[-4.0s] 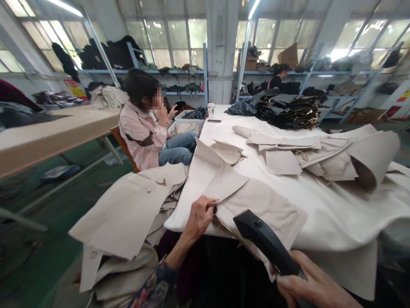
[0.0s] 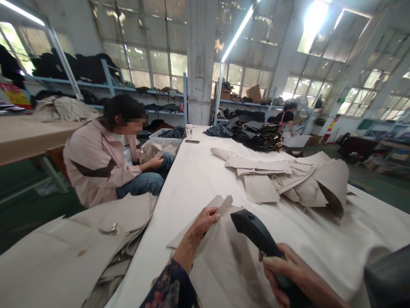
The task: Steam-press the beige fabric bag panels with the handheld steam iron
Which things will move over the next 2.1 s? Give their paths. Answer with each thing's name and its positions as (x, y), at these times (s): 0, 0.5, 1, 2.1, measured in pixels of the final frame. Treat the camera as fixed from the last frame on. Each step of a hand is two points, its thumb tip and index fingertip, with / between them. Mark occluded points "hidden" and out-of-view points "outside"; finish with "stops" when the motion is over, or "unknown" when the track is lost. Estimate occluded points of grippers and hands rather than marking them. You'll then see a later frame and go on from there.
black handheld steam iron: (261, 240) (264, 218) (254, 226) (257, 232)
left hand: (224, 217)/(230, 213) (224, 222)/(232, 213) (226, 222)/(234, 216) (231, 256)/(234, 253)
right hand: (264, 254)/(262, 259) (255, 216)/(257, 226) (250, 226)/(250, 235) (245, 225)/(252, 233)

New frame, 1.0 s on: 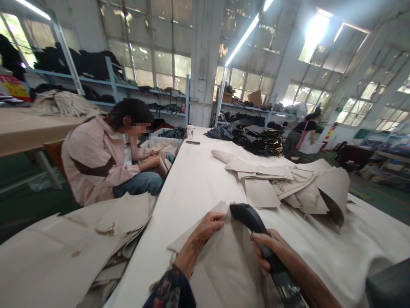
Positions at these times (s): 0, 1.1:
left hand: (227, 226)/(236, 220) (232, 261)/(235, 258)

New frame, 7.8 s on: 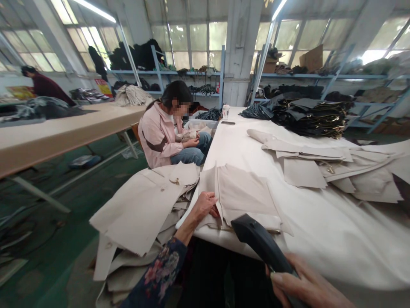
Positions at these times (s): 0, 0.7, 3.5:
black handheld steam iron: (264, 246) (287, 212) outside
beige fabric bag panel: (237, 197) (237, 200) (243, 205)
left hand: (220, 198)/(216, 203) (220, 202)/(218, 207) (237, 213)/(233, 218)
right hand: (268, 266)/(268, 279) (281, 213)/(284, 222) outside

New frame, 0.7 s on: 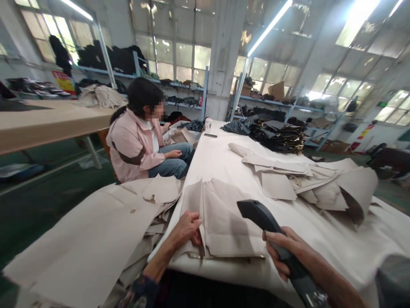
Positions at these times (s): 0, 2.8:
black handheld steam iron: (270, 229) outside
left hand: (204, 222)/(201, 228) (221, 233)/(217, 239)
right hand: (266, 232)/(268, 240) outside

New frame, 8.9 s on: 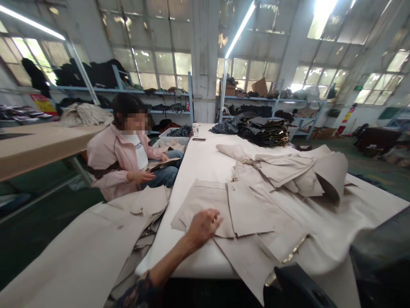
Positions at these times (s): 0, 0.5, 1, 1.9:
black handheld steam iron: hidden hidden (228, 262) (221, 247)
beige fabric bag panel: (224, 210) (226, 224) (228, 244) (224, 253)

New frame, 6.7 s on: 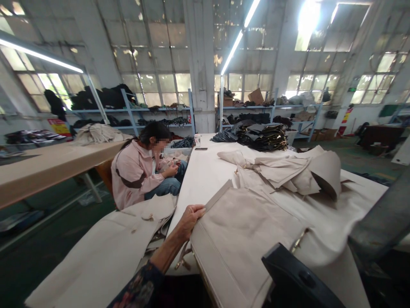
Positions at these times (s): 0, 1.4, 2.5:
black handheld steam iron: hidden (263, 247) (280, 264)
beige fabric bag panel: (240, 244) (252, 249) (251, 264)
left hand: (212, 210)/(214, 212) (234, 239)/(240, 233) (232, 247)/(235, 238)

